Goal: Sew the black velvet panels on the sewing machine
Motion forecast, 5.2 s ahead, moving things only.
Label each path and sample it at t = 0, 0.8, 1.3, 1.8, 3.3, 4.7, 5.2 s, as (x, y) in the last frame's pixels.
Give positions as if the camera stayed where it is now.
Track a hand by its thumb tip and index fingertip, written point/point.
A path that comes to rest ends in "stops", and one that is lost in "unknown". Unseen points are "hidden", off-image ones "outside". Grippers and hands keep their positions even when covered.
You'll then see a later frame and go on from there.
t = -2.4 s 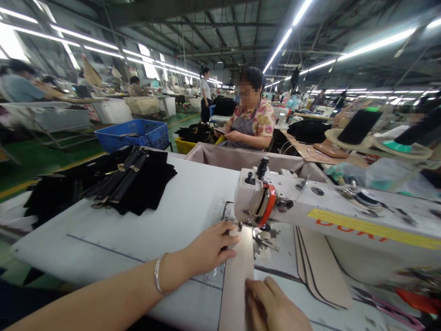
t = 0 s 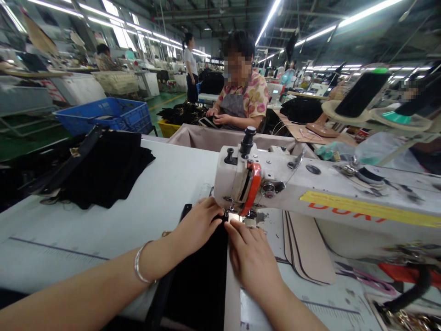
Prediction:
beige rounded leather strip: (233, 280) (233, 279) (230, 258) (225, 240) (224, 216) hidden hidden
black velvet zippered panel: (196, 274) (200, 258) (201, 237) (204, 216) (202, 187) hidden hidden
beige rounded leather strip: (311, 246) (311, 246) (311, 246) (311, 246) (311, 246) (306, 240) (313, 269)
left hand: (220, 219)/(225, 218) (209, 283)/(229, 276) (213, 288)/(227, 276) (208, 261)/(224, 260) (218, 213)/(225, 216) unknown
right hand: (237, 243)/(228, 223) (238, 246)/(228, 225) (238, 245)/(229, 225) (237, 245)/(228, 225) (233, 244)/(226, 221) (305, 252)/(321, 236) (321, 317)/(326, 274)

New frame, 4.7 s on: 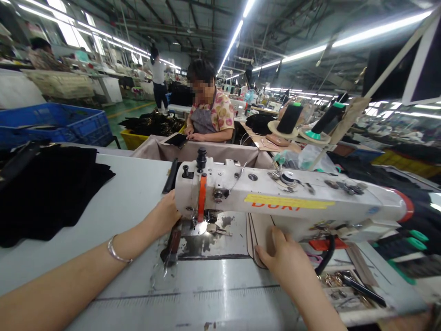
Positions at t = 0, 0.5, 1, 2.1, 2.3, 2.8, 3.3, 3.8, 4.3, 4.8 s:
beige rounded leather strip: (265, 235) (267, 258) (193, 287) hidden hidden (200, 287) (201, 285) (201, 285) (200, 285) (197, 269)
black velvet zippered panel: (48, 186) (48, 186) (48, 186) (40, 183) (42, 184) (156, 300) (163, 294) (162, 289) (166, 276) (167, 257)
right hand: (264, 246)/(275, 230) (273, 297)/(274, 260) (217, 310)/(206, 282) unknown

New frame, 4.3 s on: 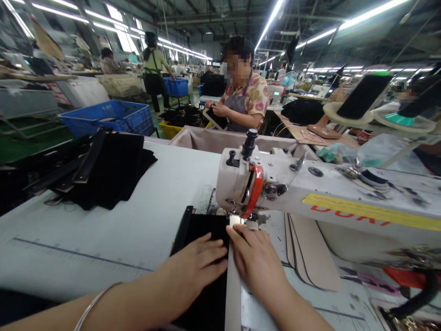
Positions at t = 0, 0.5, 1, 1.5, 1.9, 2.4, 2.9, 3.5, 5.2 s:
beige rounded leather strip: (234, 280) (231, 263) (228, 243) (233, 222) (231, 221) (226, 217) (228, 215) (227, 216) hidden
black velvet zippered panel: (200, 262) (200, 243) (204, 217) (204, 195) (205, 189) (204, 187) (205, 184) (208, 181) hidden
beige rounded leather strip: (317, 252) (317, 252) (317, 252) (317, 252) (317, 252) (317, 252) (317, 252) (312, 241) (224, 278)
left hand: (215, 278)/(230, 264) (206, 311)/(226, 300) (212, 261)/(225, 260) (223, 226)/(227, 229) (221, 218)/(229, 221) (220, 216)/(228, 220) (220, 215)/(227, 220) (221, 213)/(223, 212) (218, 245)/(228, 230)
right hand: (240, 247)/(228, 228) (239, 245)/(229, 226) (240, 246)/(228, 227) (240, 246)/(230, 227) (240, 243)/(230, 223) (237, 243)/(228, 221) (237, 243)/(230, 222) (303, 257)/(303, 245) unknown

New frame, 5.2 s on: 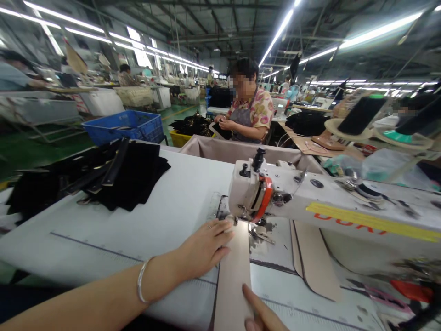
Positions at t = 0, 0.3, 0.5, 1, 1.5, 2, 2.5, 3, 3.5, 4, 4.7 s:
beige rounded leather strip: (234, 280) (234, 263) (233, 262) (244, 286) (247, 290) (245, 285) (245, 288) (244, 284) (244, 274) (240, 249) (239, 229)
black velvet zippered panel: (132, 170) (131, 170) (146, 189) (209, 267) (212, 285) (209, 279) (209, 280) (210, 274) (215, 252) (216, 228) (216, 199)
left hand: (228, 249)/(237, 236) (151, 182)/(163, 175) unknown

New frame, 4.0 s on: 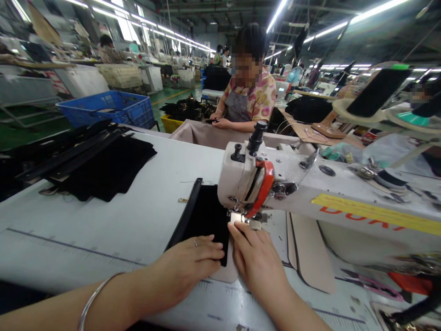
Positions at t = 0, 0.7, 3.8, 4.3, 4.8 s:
beige rounded leather strip: (230, 244) (231, 221) (223, 153) stops
black velvet zippered panel: (203, 221) (205, 189) (207, 150) stops
beige rounded leather strip: (313, 253) (313, 253) (221, 275) (224, 258) (224, 258)
beige rounded leather strip: hidden hidden (316, 281) (310, 260) (305, 243)
left hand: (204, 271)/(224, 270) (221, 222)/(227, 225) (220, 239)/(229, 228) (195, 210)/(206, 203) (110, 175)/(114, 176)

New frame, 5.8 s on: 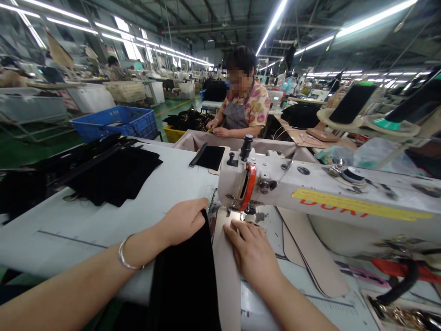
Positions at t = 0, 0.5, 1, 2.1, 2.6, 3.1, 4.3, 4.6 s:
beige rounded leather strip: (227, 271) (232, 277) (233, 275) (235, 276) (234, 274) (233, 269) (228, 230) (232, 219)
black velvet zippered panel: (185, 276) (193, 273) (198, 271) (200, 265) (200, 263) (205, 251) (208, 203) (209, 192)
left hand: (201, 213)/(204, 217) (223, 215)/(222, 214) (221, 216)/(223, 218) (223, 210)/(225, 213) (222, 230)/(228, 223) (216, 280)/(232, 263) (218, 238)/(228, 240) (223, 222)/(228, 225)

